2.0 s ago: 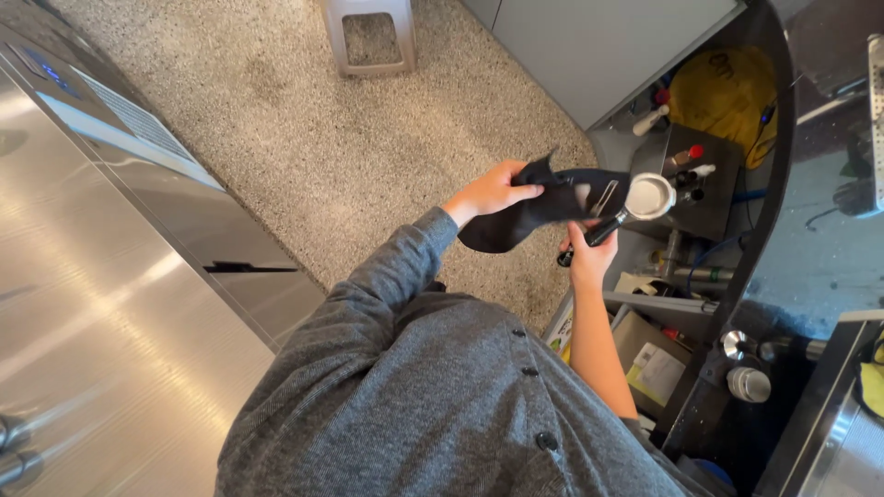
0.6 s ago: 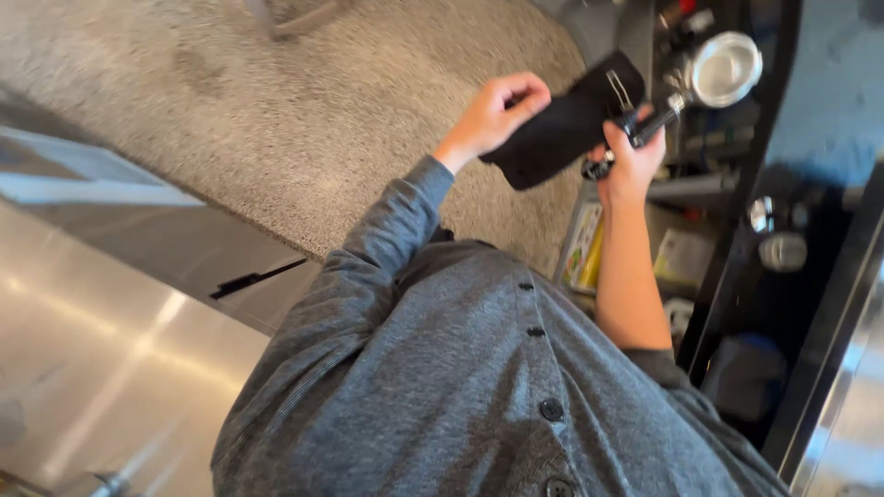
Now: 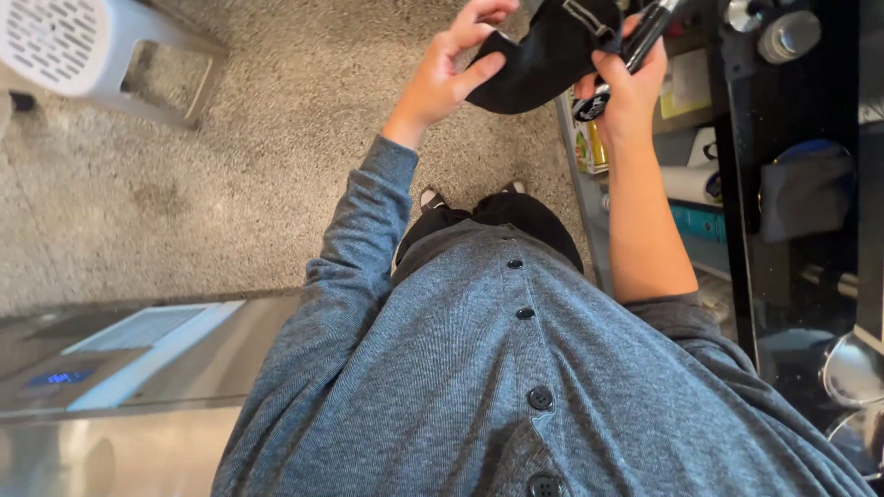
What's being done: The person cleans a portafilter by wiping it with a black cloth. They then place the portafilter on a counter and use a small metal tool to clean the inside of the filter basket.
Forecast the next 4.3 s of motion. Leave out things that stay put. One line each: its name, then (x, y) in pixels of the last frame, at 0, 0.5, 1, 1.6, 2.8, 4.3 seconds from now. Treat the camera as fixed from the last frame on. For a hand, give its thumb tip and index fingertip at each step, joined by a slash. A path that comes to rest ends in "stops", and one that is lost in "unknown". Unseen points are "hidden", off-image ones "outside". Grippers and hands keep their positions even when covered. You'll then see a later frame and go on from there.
portafilter with black handle: (655, 19) outside outside outside outside outside
black cloth with metal clip: (539, 58) (565, 39) (542, 9) (503, 53) (528, 45) (483, 11)
left hand: (505, 62)/(508, 52) (568, 7)/outside outside (506, 14)/outside (498, 115)/(487, 102) (388, 71)/(377, 33)
right hand: (599, 56)/(623, 34) (626, 16)/outside (563, 6)/outside (549, 27)/outside outside outside

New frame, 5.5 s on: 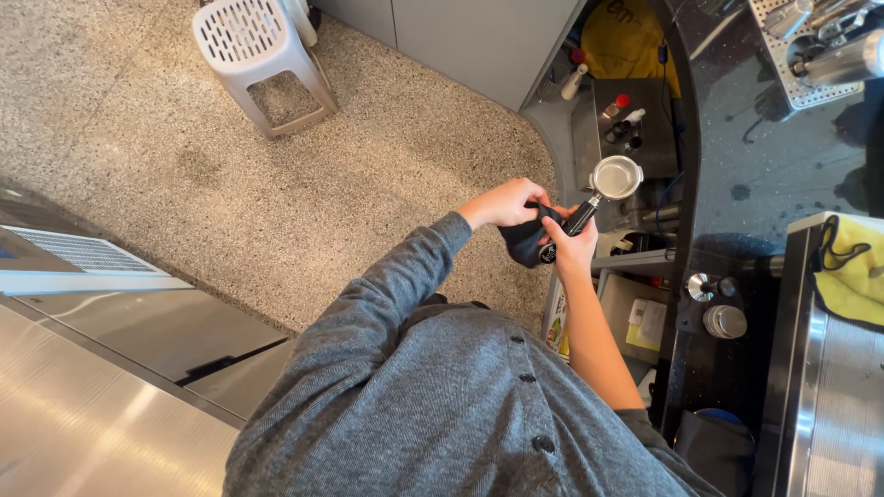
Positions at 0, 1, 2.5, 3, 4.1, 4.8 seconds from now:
portafilter with black handle: (597, 199) (667, 235) (684, 255) (691, 333) outside outside
black cloth with metal clip: (526, 235) (561, 242) (619, 222) (620, 278) (632, 469) outside
left hand: (538, 215)/(545, 208) (587, 230)/(585, 230) (624, 229)/(630, 221) (631, 285)/(634, 285) (652, 465)/(650, 466) outside
right hand: (546, 220)/(567, 213) (616, 234)/(636, 235) (646, 219)/(669, 239) (658, 289)/(670, 312) outside outside

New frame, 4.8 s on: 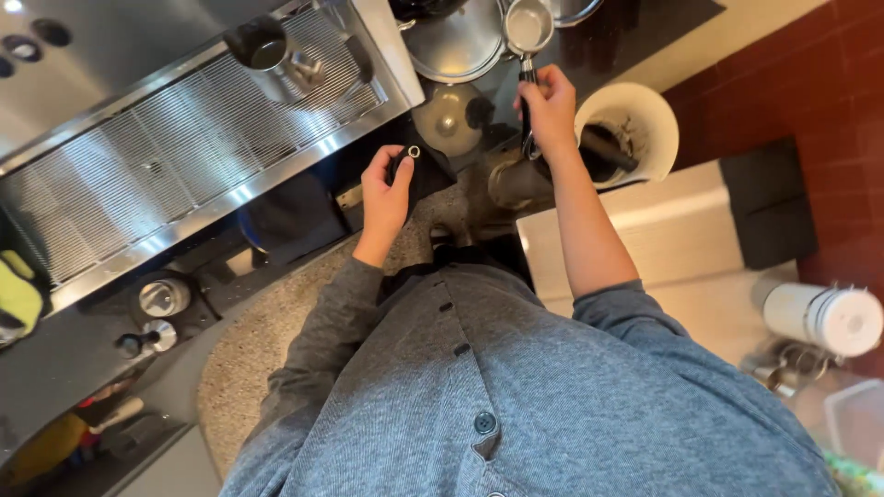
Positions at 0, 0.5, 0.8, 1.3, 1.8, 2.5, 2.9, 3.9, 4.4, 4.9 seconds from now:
portafilter with black handle: (528, 62) outside outside outside outside outside outside hidden hidden hidden
black cloth with metal clip: (424, 173) (515, 107) (549, 82) (545, 86) (545, 88) (541, 81) (537, 90) (263, 424) (208, 482) (171, 461)
left hand: (411, 158)/(411, 157) (472, 95)/(472, 91) (514, 63)/(514, 52) (509, 63)/(508, 55) (505, 60)/(504, 57) (498, 63)/(498, 64) (490, 84)/(487, 81) (291, 352)/(295, 346) (238, 414)/(248, 403) (225, 395)/(231, 388)
right hand: (524, 83)/(531, 86) outside outside outside outside outside outside (296, 361)/(289, 352) (243, 414)/(232, 410) (215, 412)/(203, 407)

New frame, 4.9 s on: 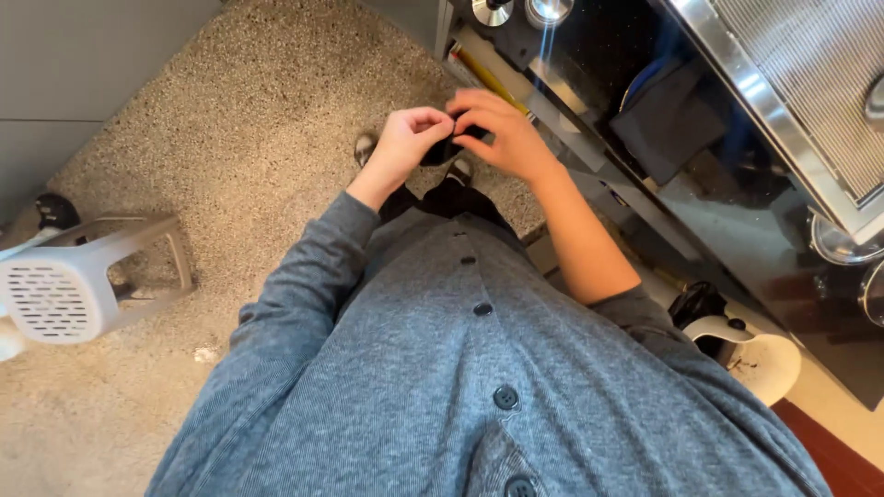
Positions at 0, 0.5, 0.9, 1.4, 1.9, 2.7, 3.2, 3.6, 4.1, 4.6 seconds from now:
black cloth with metal clip: (447, 142) (425, 107) (456, 99) (453, 100) (463, 65) (451, 11) (465, 21) (462, 32) stops
left hand: (445, 124)/(451, 125) (434, 40)/(432, 28) outside/(469, 1) (475, 17)/(467, 15) (470, 11)/(470, 12) outside (453, 23)/(455, 18) (495, 158)/(518, 132) (601, 276)/(595, 279) (719, 287)/(718, 284)
right hand: (457, 139)/(464, 125) (446, 97)/(454, 92) (463, 115)/(467, 115) (473, 90)/(472, 94) (476, 73)/(476, 76) outside (436, 35)/(445, 23) (529, 207)/(562, 192) (576, 327)/(572, 316) (668, 325)/(662, 323)

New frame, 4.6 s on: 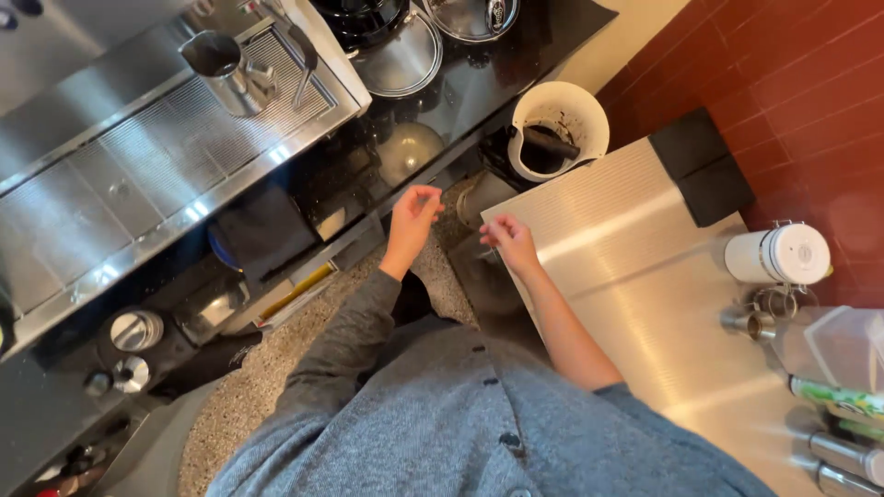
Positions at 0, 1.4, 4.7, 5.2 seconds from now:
portafilter with black handle: (496, 11) outside (157, 416) (130, 424)
left hand: (435, 197)/(437, 193) (460, 52)/(459, 50) (245, 399)/(245, 405) (227, 407)/(227, 408)
right hand: (492, 222)/(491, 226) outside unknown

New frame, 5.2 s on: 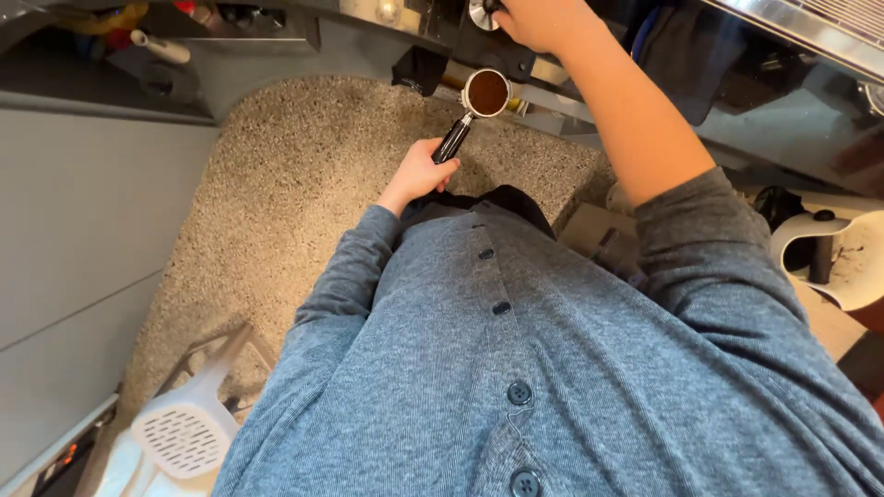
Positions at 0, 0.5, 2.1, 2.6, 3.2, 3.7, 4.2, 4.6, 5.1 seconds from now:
portafilter with black handle: (470, 117) (471, 104) (473, 100) (473, 94) (475, 97) (477, 99) (474, 97) (470, 102) (483, 134)
metal tamper with black handle: (485, 11) (485, 11) hidden hidden (501, 67) (499, 76) (492, 74) (491, 58) (503, 47)
round metal coffee distributor: hidden (520, 36) (508, 60) hidden hidden hidden (535, 13) stops
left hand: (457, 164)/(453, 162) (462, 149)/(456, 151) (468, 139)/(455, 149) (465, 130)/(456, 112) (465, 129)/(455, 110) (467, 129)/(456, 113) (464, 124)/(453, 110) (463, 130)/(452, 114) (473, 165)/(458, 169)

